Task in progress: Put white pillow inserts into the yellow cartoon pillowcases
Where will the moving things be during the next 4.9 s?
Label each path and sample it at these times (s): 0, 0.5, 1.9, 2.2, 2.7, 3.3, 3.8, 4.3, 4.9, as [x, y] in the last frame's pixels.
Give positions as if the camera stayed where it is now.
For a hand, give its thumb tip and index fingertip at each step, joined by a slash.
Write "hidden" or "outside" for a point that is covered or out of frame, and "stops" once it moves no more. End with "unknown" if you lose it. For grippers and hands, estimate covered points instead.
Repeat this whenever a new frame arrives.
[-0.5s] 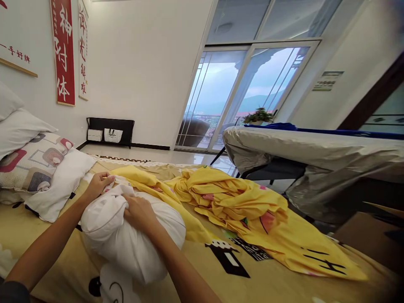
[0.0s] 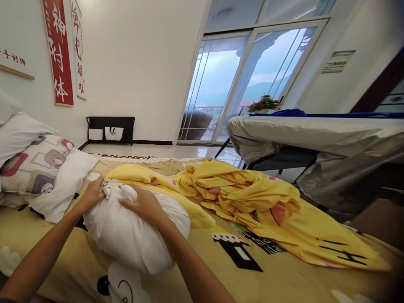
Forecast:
white pillow insert: [136, 229] [136, 246] [122, 257] [126, 263] [130, 250] [129, 242] [130, 242] [133, 242] [134, 251]
yellow cartoon pillowcase: [155, 185] [146, 188] [140, 193] [137, 190] [136, 181] [133, 181] [128, 180] [135, 186] [134, 188]
left hand: [105, 191]/[105, 188] [97, 199]/[98, 198] [131, 275]/[147, 251] [136, 269]/[155, 255] [133, 242]/[158, 239] [132, 239]/[155, 236] [135, 228]/[162, 232] [147, 217]/[165, 216] [167, 237]/[181, 232]
right hand: [121, 200]/[124, 189] [167, 236]/[177, 225] [159, 247]/[149, 228] [166, 213]/[170, 197] [170, 159]/[164, 157] [160, 179]/[153, 173] [145, 187]/[146, 181] [182, 207]/[168, 194] [173, 258]/[167, 243]

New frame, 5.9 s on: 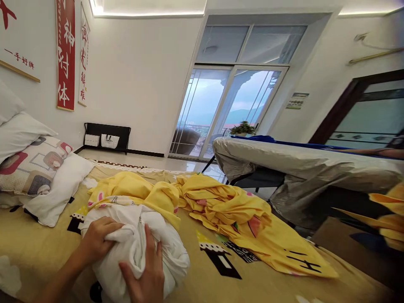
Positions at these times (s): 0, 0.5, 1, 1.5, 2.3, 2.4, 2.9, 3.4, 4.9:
white pillow insert: [134, 251] [135, 248] [137, 247] [149, 225] [131, 237] [132, 238] [127, 251] [124, 251] [123, 233]
left hand: [118, 235]/[126, 231] [107, 212]/[112, 203] [112, 194]/[110, 200] [119, 222]/[118, 211] [95, 209]/[101, 204] [98, 211]/[106, 205] [149, 228]/[151, 226] [139, 217]/[141, 208] [131, 198]/[131, 202]
right hand: [120, 251]/[144, 225] [123, 250]/[119, 228] [127, 226]/[126, 211] [139, 203]/[137, 200] [137, 237]/[138, 221] [137, 239]/[137, 223] [144, 257]/[142, 234] [137, 249]/[137, 232] [134, 241]/[135, 224]

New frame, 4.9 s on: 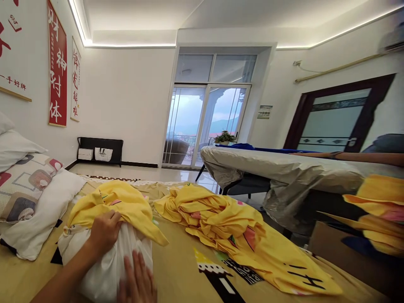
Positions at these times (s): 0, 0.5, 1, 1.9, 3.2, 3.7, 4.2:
white pillow insert: [110, 261] [95, 270] [119, 285] [112, 260] [91, 294] [97, 302] [101, 288]
yellow cartoon pillowcase: [115, 206] [116, 211] [129, 224] [196, 232] [171, 238] [170, 243] [169, 237]
left hand: [119, 218]/[119, 222] [127, 251]/[132, 254] [79, 256]/[82, 232] unknown
right hand: [123, 270]/[123, 248] [125, 250]/[118, 243] [162, 278]/[165, 258] [100, 183]/[109, 181] [73, 267]/[81, 235] [91, 238]/[95, 219] [71, 272]/[92, 230]

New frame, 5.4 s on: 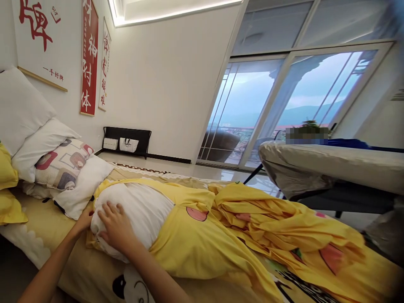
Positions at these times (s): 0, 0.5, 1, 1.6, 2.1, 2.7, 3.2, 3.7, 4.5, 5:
white pillow insert: [133, 215] [141, 209] [144, 206] [141, 215] [145, 212] [137, 217] [126, 171] [136, 180] [135, 206] [140, 194]
yellow cartoon pillowcase: [180, 236] [187, 232] [188, 228] [187, 232] [186, 229] [179, 232] [176, 222] [162, 256] [160, 259] [168, 234]
left hand: [100, 214]/[99, 216] [111, 193]/[111, 192] [110, 198]/[106, 196] [94, 215]/[96, 205] [103, 200]/[103, 196] [119, 255]/[117, 247] [119, 171]/[109, 179] [94, 168]/[88, 181] [93, 191]/[94, 188] [97, 167]/[105, 166]
right hand: [98, 232]/[99, 213] [119, 217]/[116, 211] [127, 210]/[124, 202] [109, 226]/[106, 224] [115, 227]/[110, 228] [168, 248]/[168, 235] [175, 187]/[195, 196] [189, 189]/[204, 211] [194, 212]/[186, 210] [214, 180]/[207, 181]

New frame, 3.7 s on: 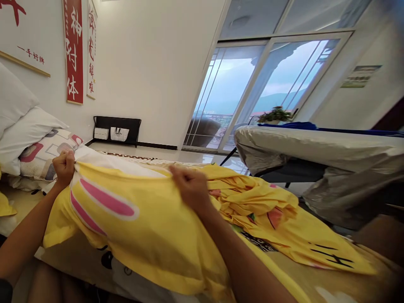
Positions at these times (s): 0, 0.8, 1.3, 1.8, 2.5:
white pillow insert: [120, 165] [123, 189] [126, 178] [133, 179] [136, 188]
yellow cartoon pillowcase: [142, 227] [144, 231] [150, 209] [157, 215] [155, 218]
left hand: [80, 157]/[75, 169] [84, 179]/[84, 177] [85, 156]/[92, 154] [94, 162]/[103, 159] [98, 193]/[100, 194]
right hand: [166, 168]/[179, 187] [173, 189]/[167, 188] [190, 159]/[185, 161] [194, 174]/[184, 171] [136, 216]/[137, 204]

